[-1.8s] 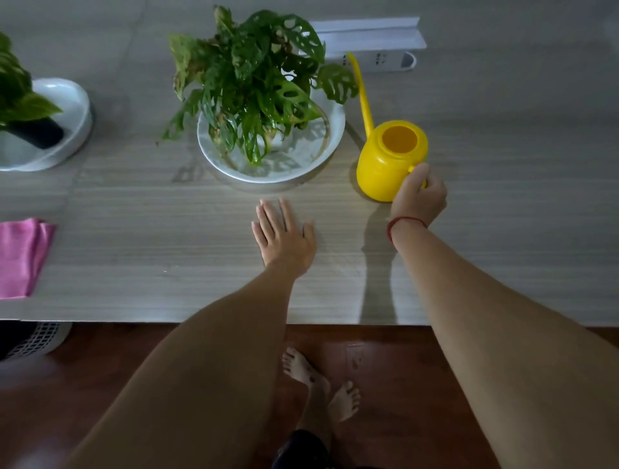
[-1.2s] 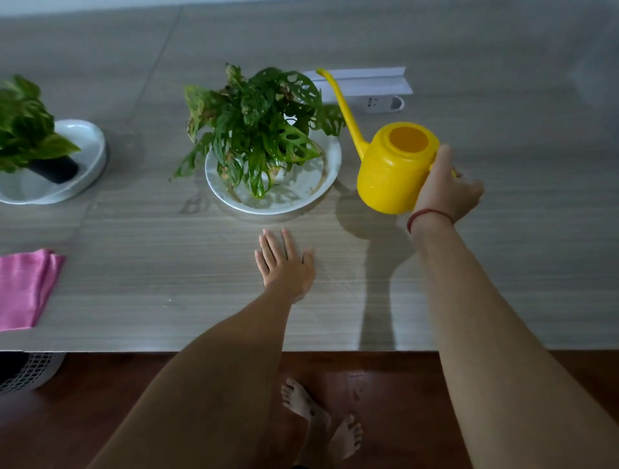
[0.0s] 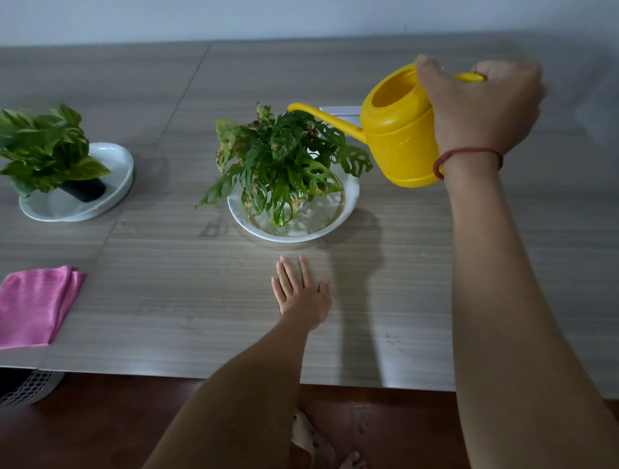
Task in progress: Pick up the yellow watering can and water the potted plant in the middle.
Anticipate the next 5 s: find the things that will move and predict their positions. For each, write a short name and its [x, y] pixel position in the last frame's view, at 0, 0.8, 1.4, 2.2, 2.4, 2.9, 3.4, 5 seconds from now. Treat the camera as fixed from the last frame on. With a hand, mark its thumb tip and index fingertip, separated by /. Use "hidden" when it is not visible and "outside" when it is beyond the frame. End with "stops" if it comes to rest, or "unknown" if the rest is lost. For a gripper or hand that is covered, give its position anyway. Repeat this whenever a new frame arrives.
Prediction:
yellow watering can: hidden [421, 130] [421, 125] [434, 126] [424, 125] [446, 137] [436, 130] hidden

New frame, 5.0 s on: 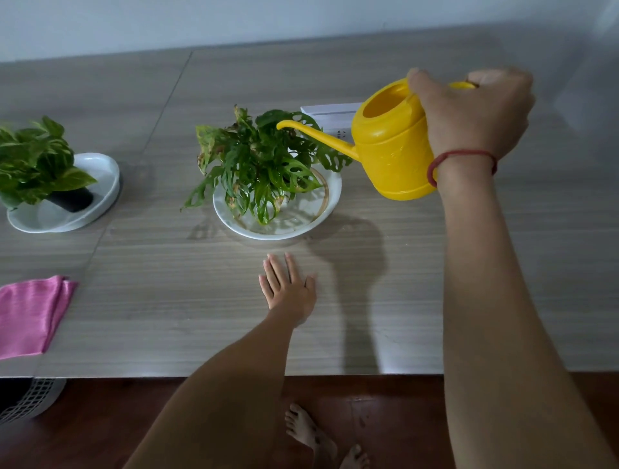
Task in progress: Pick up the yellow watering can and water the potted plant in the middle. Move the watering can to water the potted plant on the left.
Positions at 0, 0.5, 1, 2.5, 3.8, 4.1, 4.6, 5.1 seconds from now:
yellow watering can: hidden hidden [396, 139] [374, 145] [70, 137] [67, 127] [58, 99] [36, 92]
left hand: [309, 272]/[284, 252] [309, 272]/[284, 253] [310, 273]/[284, 252] [309, 272]/[284, 253] [120, 256]/[100, 259] [123, 241]/[100, 240] [128, 240]/[102, 240] [129, 240]/[102, 241]

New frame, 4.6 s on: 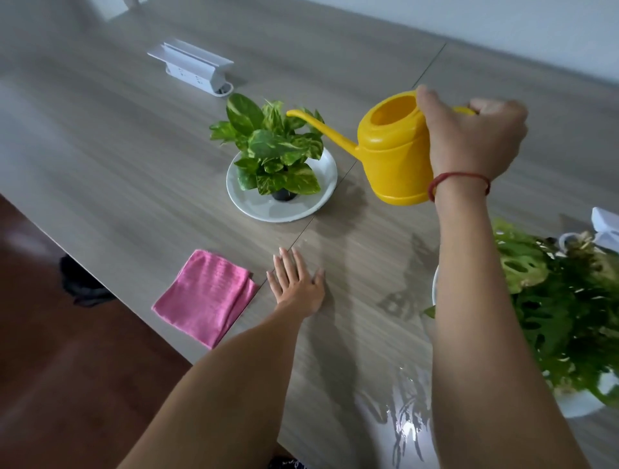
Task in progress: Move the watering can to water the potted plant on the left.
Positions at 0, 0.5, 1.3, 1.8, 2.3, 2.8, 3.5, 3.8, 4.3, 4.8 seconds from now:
yellow watering can: [397, 149] [385, 137] [386, 133] [384, 133] [399, 144] [390, 148] [383, 137] [374, 136] [376, 136] [397, 152]
right hand: [426, 80]/[460, 135] [405, 62]/[448, 106] [409, 51]/[445, 83] [406, 50]/[443, 87] [428, 66]/[463, 109] [412, 70]/[441, 92] [408, 55]/[426, 81] [396, 53]/[418, 87] [400, 55]/[436, 87] [425, 75]/[467, 118]

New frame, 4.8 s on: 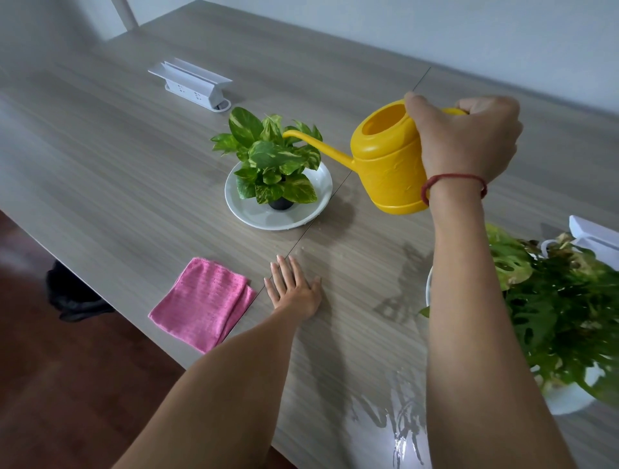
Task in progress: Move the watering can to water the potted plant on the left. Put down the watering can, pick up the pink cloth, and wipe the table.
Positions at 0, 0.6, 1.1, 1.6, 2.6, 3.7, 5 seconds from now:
yellow watering can: [392, 159] [395, 157] [393, 152] [387, 149] [380, 161] [412, 209] [614, 453]
left hand: [315, 276]/[289, 257] [316, 276]/[290, 257] [316, 275]/[289, 257] [316, 275]/[290, 257] [315, 276]/[289, 258] [338, 290]/[319, 272] outside/[545, 458]
right hand: [415, 90]/[453, 128] [424, 92]/[459, 135] [426, 79]/[454, 122] [418, 81]/[450, 129] [406, 97]/[423, 124] [510, 209]/[523, 284] outside

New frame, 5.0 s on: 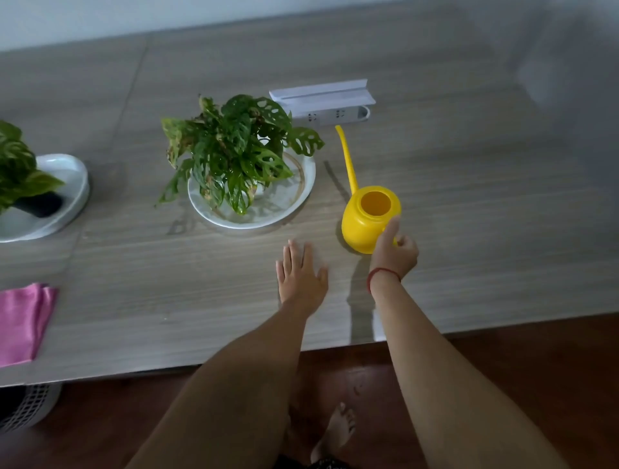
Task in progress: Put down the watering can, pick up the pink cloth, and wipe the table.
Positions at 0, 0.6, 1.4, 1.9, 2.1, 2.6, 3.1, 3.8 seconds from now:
yellow watering can: [370, 219] [388, 223] stops
pink cloth: [22, 323] [22, 323] [25, 325] [79, 271] [81, 269] [99, 249] [117, 256] [122, 227]
left hand: [322, 264]/[304, 241] [131, 256]/[103, 242] outside [42, 265]/[38, 259] [21, 266]/[18, 260] [17, 266]/outside [19, 264]/outside [26, 257]/[2, 261]
right hand: [399, 218]/[385, 240] [166, 232]/[172, 232] [8, 330]/[38, 317] [80, 261]/[94, 247] [69, 260]/[86, 238] [64, 250]/[69, 227] [79, 259]/[97, 234] [92, 219]/[104, 200]

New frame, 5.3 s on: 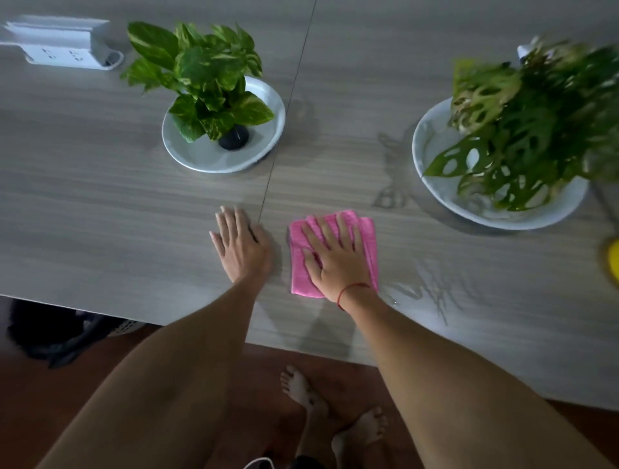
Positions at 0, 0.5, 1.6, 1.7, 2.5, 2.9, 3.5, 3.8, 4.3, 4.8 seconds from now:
pink cloth: [333, 254] [364, 241] [398, 280] [414, 290] [452, 291] [471, 285] [502, 300] [427, 280] [362, 243] [385, 246]
left hand: [250, 224]/[234, 206] [283, 236]/[266, 214] [313, 251]/[294, 229] [337, 247]/[318, 224] [364, 254]/[348, 228] [365, 254]/[349, 226] [365, 253]/[348, 228] [349, 240]/[338, 222] [296, 230]/[287, 209] [298, 222]/[290, 213]
right hand: [306, 250]/[307, 222] [338, 231]/[347, 205] [374, 273]/[374, 242] [389, 284]/[388, 254] [429, 286]/[426, 255] [444, 269]/[458, 239] [472, 281]/[490, 252] [397, 270]/[403, 240] [329, 242]/[337, 210] [361, 246]/[358, 219]

